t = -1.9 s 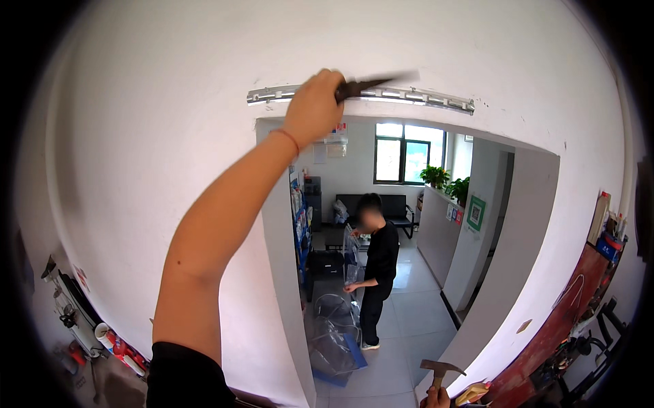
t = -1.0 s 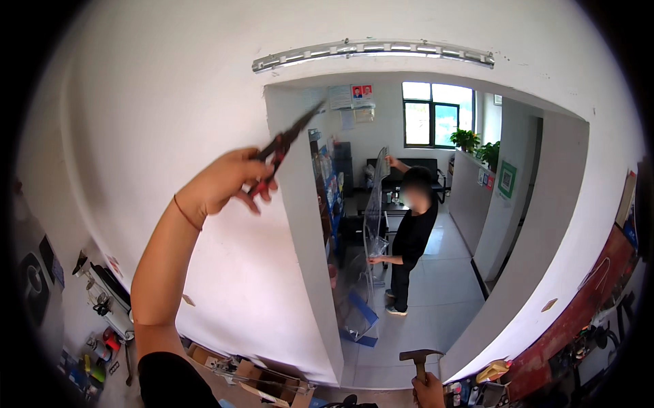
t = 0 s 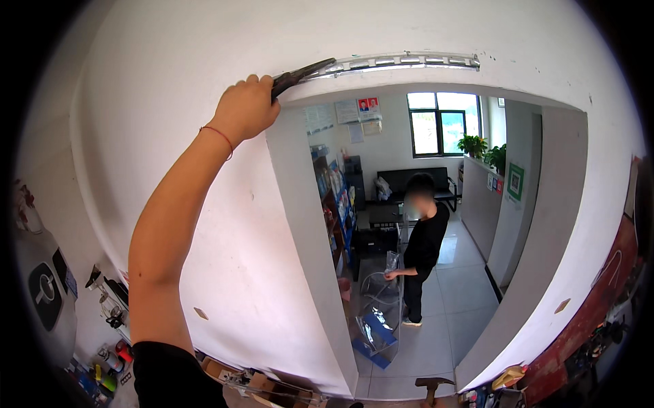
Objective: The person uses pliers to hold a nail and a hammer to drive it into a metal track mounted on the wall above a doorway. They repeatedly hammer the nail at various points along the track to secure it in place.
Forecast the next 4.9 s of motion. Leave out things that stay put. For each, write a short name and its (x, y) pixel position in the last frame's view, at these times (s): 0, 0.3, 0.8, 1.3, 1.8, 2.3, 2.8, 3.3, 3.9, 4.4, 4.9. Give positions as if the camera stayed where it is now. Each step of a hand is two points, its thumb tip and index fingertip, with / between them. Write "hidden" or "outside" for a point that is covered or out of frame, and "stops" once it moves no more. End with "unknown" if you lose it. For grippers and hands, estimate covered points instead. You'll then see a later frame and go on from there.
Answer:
black scissors with red-trimmed handles: (292, 78) (296, 78) (298, 81) (291, 79) (293, 79) (293, 77) (297, 77) (297, 84) (297, 80) (303, 97) (287, 361)
claw hammer with wooden handle: (431, 390) (426, 392) (427, 393) (424, 394) (427, 395) (426, 396) (427, 398) (427, 403) (442, 402) (431, 398) (431, 350)
left hand: (269, 98)/(261, 94) (276, 100)/(269, 88) (280, 105)/(276, 78) (268, 106)/(269, 76) (267, 106)/(263, 75) (261, 104)/(259, 73) (265, 102)/(264, 74) (273, 106)/(272, 93) (269, 106)/(271, 89) (280, 122)/(279, 105) (290, 376)/(292, 373)
right hand: (424, 401)/(423, 405) (419, 402)/(418, 406) (421, 403)/(419, 406) (418, 404)/outside (419, 407)/outside outside (422, 407)/outside outside outside (428, 404)/outside (422, 365)/(422, 368)

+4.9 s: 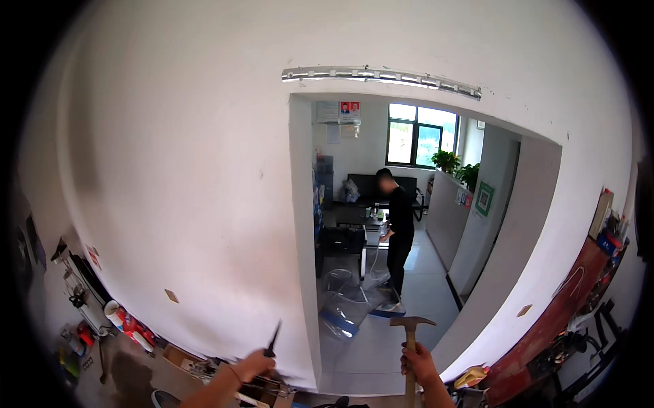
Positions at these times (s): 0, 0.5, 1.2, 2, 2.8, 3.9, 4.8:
black scissors with red-trimmed handles: (271, 348) (371, 367) hidden hidden hidden hidden hidden
claw hammer with wooden handle: (411, 337) (425, 360) (478, 360) (454, 357) (444, 371) hidden (449, 382)
left hand: (274, 363)/(275, 360) (368, 383)/(362, 368) (359, 106)/(354, 100) (367, 79)/(361, 76) (360, 61)/(355, 61) (327, 99)/(323, 92) (343, 78)/(343, 73)
right hand: (404, 350)/(402, 353) (405, 372)/(406, 374) (449, 379)/(453, 376) (429, 376)/(426, 381) (421, 384)/(423, 386) (434, 391)/(436, 386) (428, 393)/(429, 393)

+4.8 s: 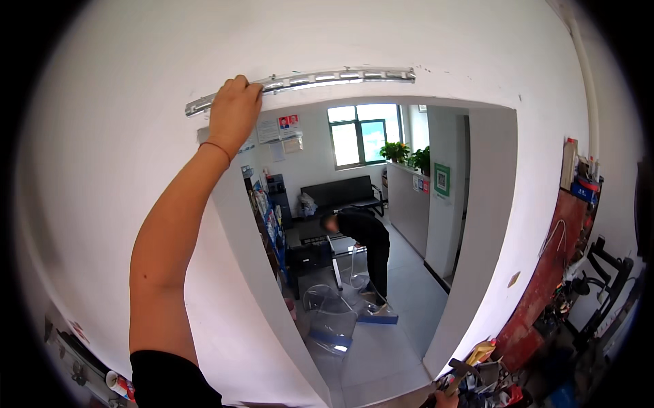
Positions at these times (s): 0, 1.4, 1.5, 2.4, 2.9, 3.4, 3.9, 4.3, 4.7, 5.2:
black scissors with red-trimmed handles: hidden hidden hidden outside outside (351, 385) (397, 392) (422, 399) outside outside
claw hammer with wooden handle: (458, 375) (438, 401) outside outside outside outside (411, 382) (437, 400) outside outside
left hand: (257, 94)/(257, 89) outside outside outside outside (353, 397)/(354, 395) outside/(394, 392) (371, 387)/(369, 379) (379, 367)/(376, 367) (392, 358)/(390, 359)
right hand: (439, 392)/(440, 391) outside outside outside outside outside (400, 389)/(405, 385) (423, 405)/(426, 400) outside outside

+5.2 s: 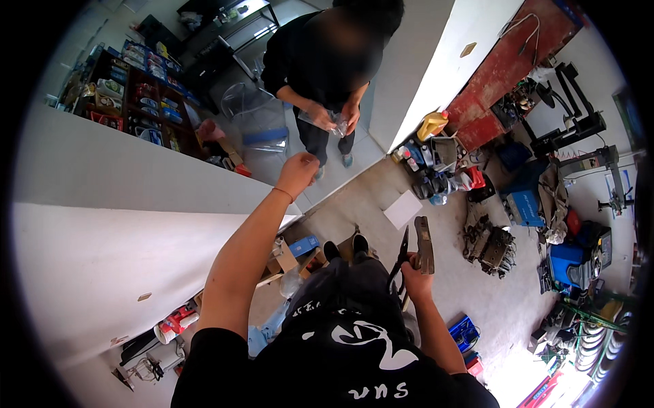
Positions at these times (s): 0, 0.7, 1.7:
claw hammer with wooden handle: (421, 253) (413, 249) (374, 176)
left hand: (316, 161)/(316, 161) (309, 162)/(309, 163) (280, 245)/(279, 251)
right hand: (404, 264)/(406, 263) (398, 260)/(398, 256) (373, 215)/(375, 211)

